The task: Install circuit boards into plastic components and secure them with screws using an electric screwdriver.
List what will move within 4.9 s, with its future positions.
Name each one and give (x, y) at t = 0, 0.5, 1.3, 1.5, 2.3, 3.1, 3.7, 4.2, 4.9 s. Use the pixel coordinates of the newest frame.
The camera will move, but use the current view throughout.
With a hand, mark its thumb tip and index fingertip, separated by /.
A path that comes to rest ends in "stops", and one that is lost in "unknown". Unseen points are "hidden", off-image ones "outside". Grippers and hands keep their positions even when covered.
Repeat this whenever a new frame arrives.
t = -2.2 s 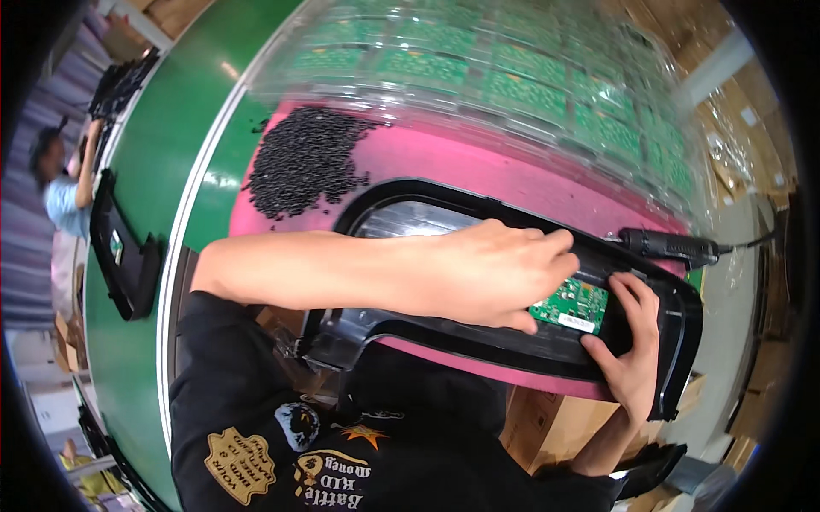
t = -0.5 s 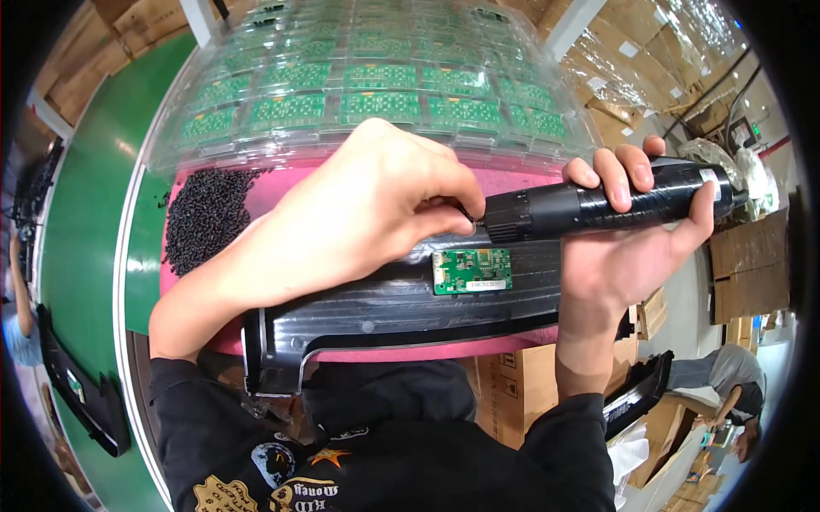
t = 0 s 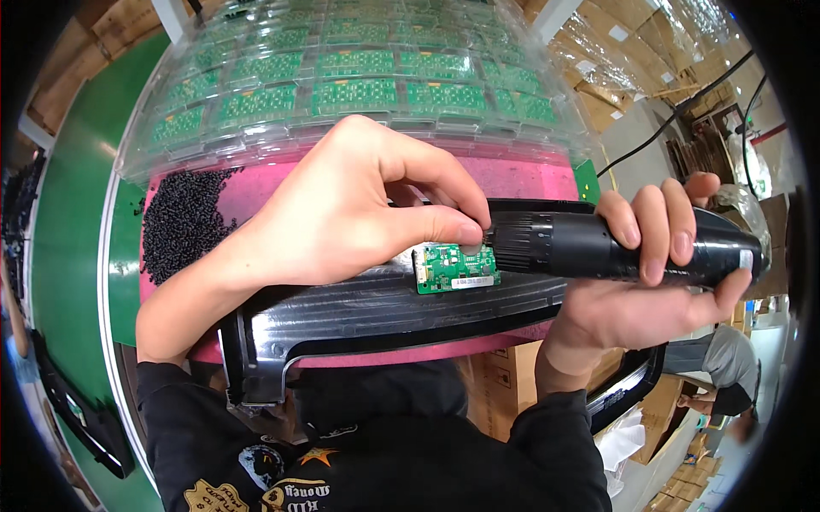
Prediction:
black electric screwdriver: (615, 246) (619, 277) (597, 223) (598, 216) (555, 194) (594, 276) (543, 230) (477, 219) (501, 258)
left hand: (460, 230)/(465, 222) (447, 254)/(453, 236) (429, 247)/(415, 234) (423, 290)/(415, 267) (394, 296)/(403, 279) (453, 290)/(444, 264) (412, 194)/(429, 187) (428, 184)/(418, 176) (431, 257)/(421, 234)
right hand: (747, 273)/(712, 171) (744, 360)/(735, 261) (731, 261)/(640, 179) (707, 217)/(614, 171) (688, 211)/(583, 168) (738, 347)/(722, 271) (720, 332)/(649, 203) (673, 219)/(529, 161) (722, 267)/(624, 187)

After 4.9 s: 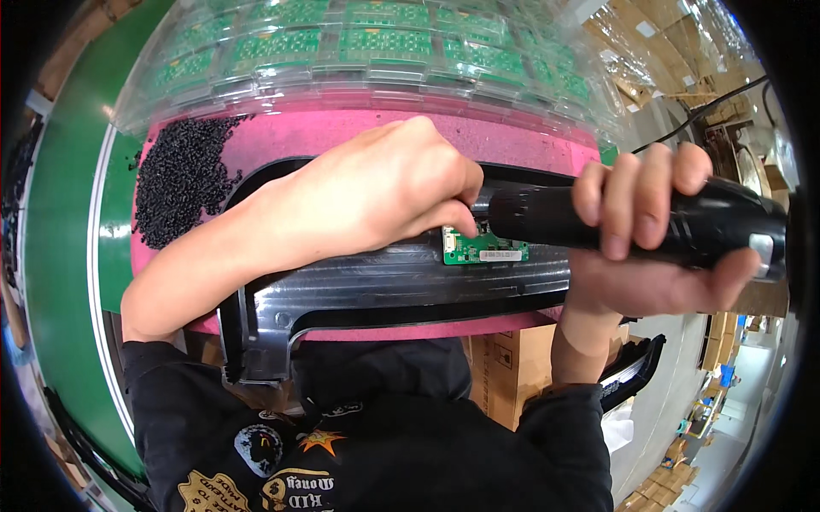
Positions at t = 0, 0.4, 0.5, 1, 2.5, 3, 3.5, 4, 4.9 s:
black electric screwdriver: (628, 220) (638, 264) (640, 272) (641, 281) (638, 300) (616, 263) (614, 262) (639, 291) (636, 295)
left hand: (462, 223)/(453, 196) (476, 253)/(475, 212) (475, 259)/(478, 216) (477, 266)/(483, 222) (480, 277)/(485, 238) (480, 187)/(486, 171) (452, 194)/(476, 176) (475, 233)/(511, 215) (480, 287)/(526, 149)
right hand: (760, 270)/(685, 174) (766, 353)/(752, 258) (766, 363)/(755, 264) (765, 374)/(762, 275) (741, 414)/(757, 315) (708, 353)/(631, 224) (667, 396)/(574, 229) (742, 405)/(747, 293) (749, 388)/(732, 271)

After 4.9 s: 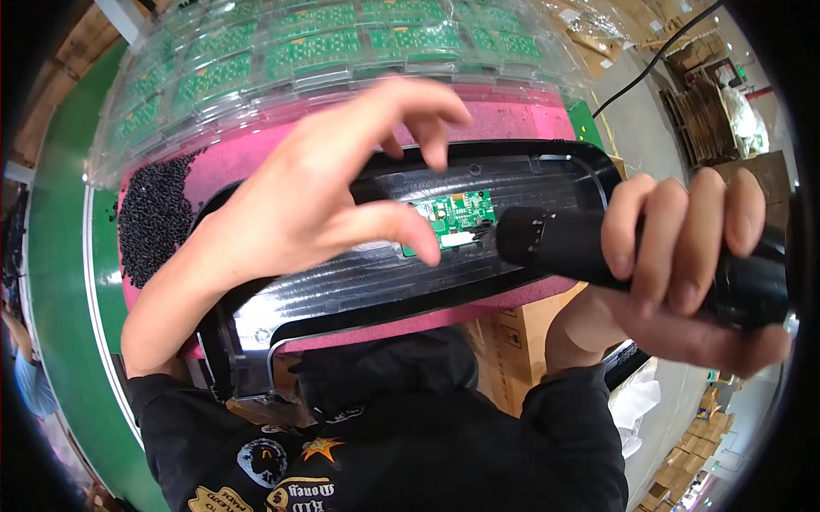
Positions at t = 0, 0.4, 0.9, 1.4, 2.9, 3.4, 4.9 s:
black plastic housing: (407, 259) (407, 259) (407, 259) (387, 246) (47, 308) (80, 385) (80, 385)
green circuit board: (450, 220) (450, 220) (450, 220) (450, 226) (41, 329) (79, 387) (79, 387)
black electric screwdriver: (628, 253) (631, 208) (617, 189) (606, 123) (526, 118) stops
black plastic housing: hidden hidden hidden hidden hidden (555, 206) (391, 243)
left hand: (422, 281)/(444, 121) (337, 151)/(307, 98) (338, 106)/(343, 37) (266, 191)/(272, 167) (58, 379)/(56, 370) (67, 216)/(67, 173) (325, 198)/(327, 195)
right hand: (766, 361)/(727, 214) (737, 243)/(636, 149) (730, 218)/(619, 147) (634, 71)/(614, 70) (632, 309)/(640, 313) (619, 278)/(621, 273) outside

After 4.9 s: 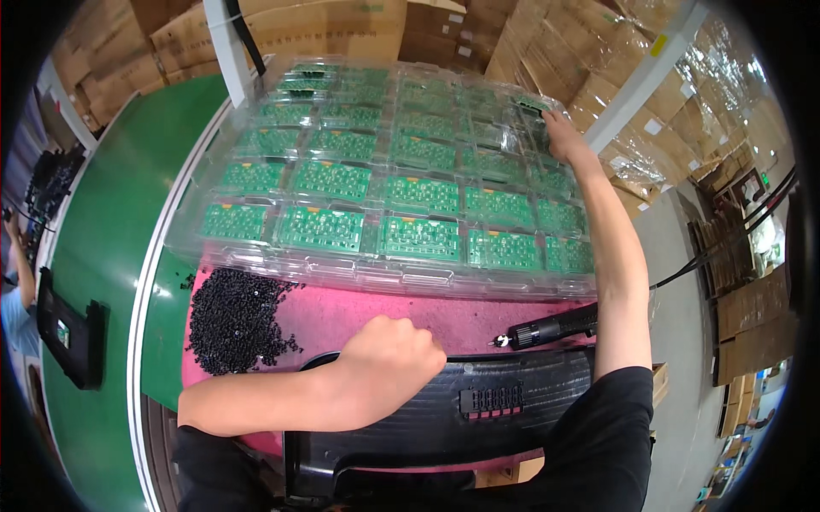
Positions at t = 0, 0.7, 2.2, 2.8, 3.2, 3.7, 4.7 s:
black electric screwdriver: (561, 326) (561, 326) (561, 326) (561, 326) (561, 326) (561, 326) (587, 282)
green circuit board: (530, 110) hidden (499, 418) (490, 407) (489, 405) (487, 407) (488, 418)
left hand: (407, 367)/(409, 366) (418, 372)/(423, 367) (436, 414)/(459, 370) (432, 419)/(451, 379) (433, 412)/(452, 378) (423, 418)/(452, 372) (453, 385)/(461, 365)
right hand: (557, 140)/(545, 114) (563, 128)/(552, 102) (515, 413)/(522, 375) (512, 413)/(514, 373) (512, 414)/(515, 375) (515, 415)/(521, 368) (635, 275)/(599, 250)

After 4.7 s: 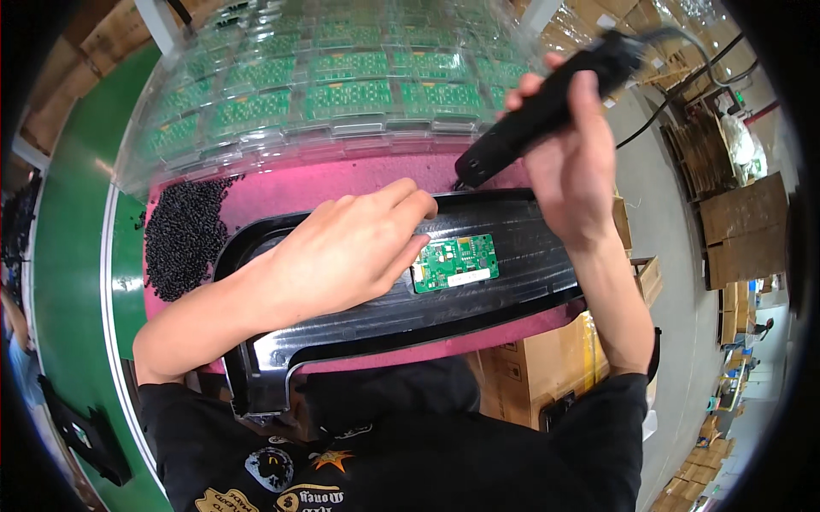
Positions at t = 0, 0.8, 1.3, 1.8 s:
black electric screwdriver: (545, 111) (603, 232) (604, 236) (604, 245)
left hand: (417, 240)/(420, 215) (442, 307)/(432, 292) (434, 265)/(427, 259) (431, 247)/(432, 233)
right hand: (589, 75)/(544, 65) (743, 231)/(699, 153) (741, 238)/(691, 176) (731, 301)/(706, 226)

